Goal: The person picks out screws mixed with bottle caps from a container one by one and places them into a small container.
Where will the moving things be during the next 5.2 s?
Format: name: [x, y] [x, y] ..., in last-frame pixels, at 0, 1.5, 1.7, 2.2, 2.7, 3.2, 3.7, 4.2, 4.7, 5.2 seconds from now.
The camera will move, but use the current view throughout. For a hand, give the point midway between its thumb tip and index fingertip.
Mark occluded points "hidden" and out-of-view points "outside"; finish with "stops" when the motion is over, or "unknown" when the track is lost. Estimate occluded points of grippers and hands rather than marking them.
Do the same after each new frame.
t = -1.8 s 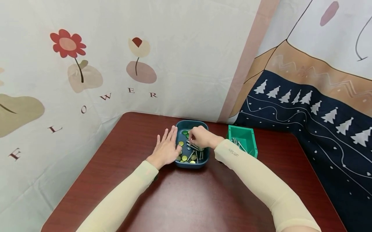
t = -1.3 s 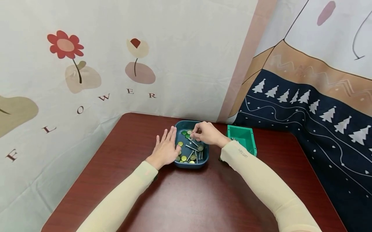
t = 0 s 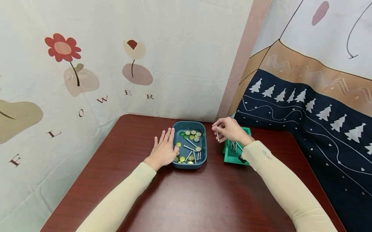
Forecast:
long silver screw: [217, 134] [235, 137] [234, 140] hidden hidden hidden hidden hidden hidden hidden
right hand: [208, 129] [227, 133] [227, 132] [225, 130] [218, 130] [205, 136] [188, 145] [186, 151] [182, 154] [180, 143]

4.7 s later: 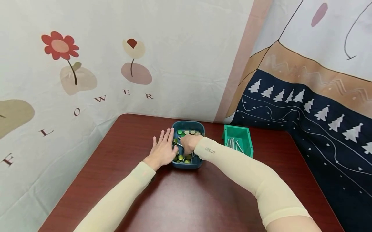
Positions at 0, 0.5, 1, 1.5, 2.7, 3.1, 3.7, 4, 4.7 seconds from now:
long silver screw: hidden hidden [186, 141] [190, 138] [213, 130] [223, 129] [234, 133] [236, 135] [234, 140]
right hand: [181, 154] [179, 142] [183, 144] [189, 138] [210, 132] [220, 131] [229, 132] stops

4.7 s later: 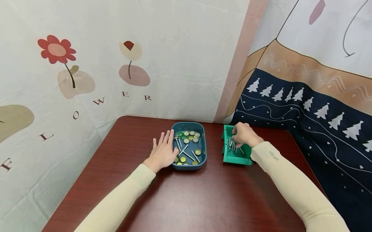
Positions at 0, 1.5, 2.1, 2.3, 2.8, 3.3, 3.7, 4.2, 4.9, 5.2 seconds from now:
long silver screw: [180, 144] [180, 144] [181, 143] [181, 143] [182, 142] [186, 139] [187, 138] [194, 138] [205, 136] [213, 135]
right hand: [228, 135] [181, 137] [172, 143] [171, 142] [178, 142] [183, 141] [181, 138] [184, 138] [196, 136] [204, 134]

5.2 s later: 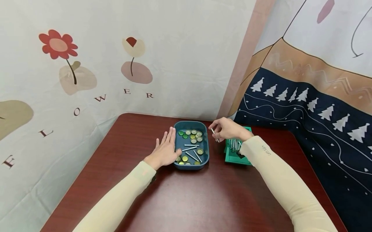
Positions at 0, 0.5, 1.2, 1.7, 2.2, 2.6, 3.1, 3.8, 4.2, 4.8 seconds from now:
long silver screw: [215, 135] [225, 134] [235, 135] [235, 139] hidden hidden hidden hidden hidden hidden
right hand: [206, 133] [217, 132] [227, 134] [226, 134] [224, 131] [218, 129] [206, 131] [188, 139] [181, 148] [181, 153]

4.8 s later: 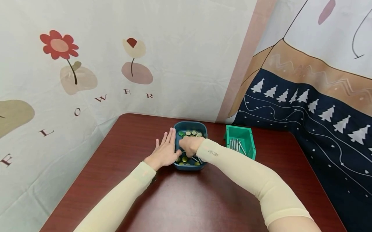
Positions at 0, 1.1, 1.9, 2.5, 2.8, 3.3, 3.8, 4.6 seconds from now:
long silver screw: [188, 155] [192, 145] [203, 143] [217, 141] [225, 140] [234, 140] [236, 142] [236, 144]
right hand: [181, 153] [184, 146] [193, 139] [208, 137] [215, 137] [225, 137] [228, 137] [226, 140]

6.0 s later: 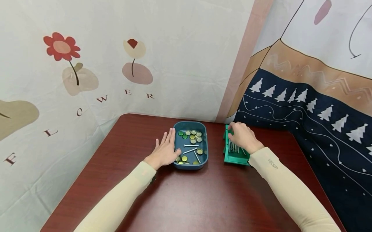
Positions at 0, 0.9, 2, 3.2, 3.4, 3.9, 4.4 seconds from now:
right hand: [223, 132] [200, 134] [180, 148] [179, 147] [180, 146] [183, 145] [185, 142]

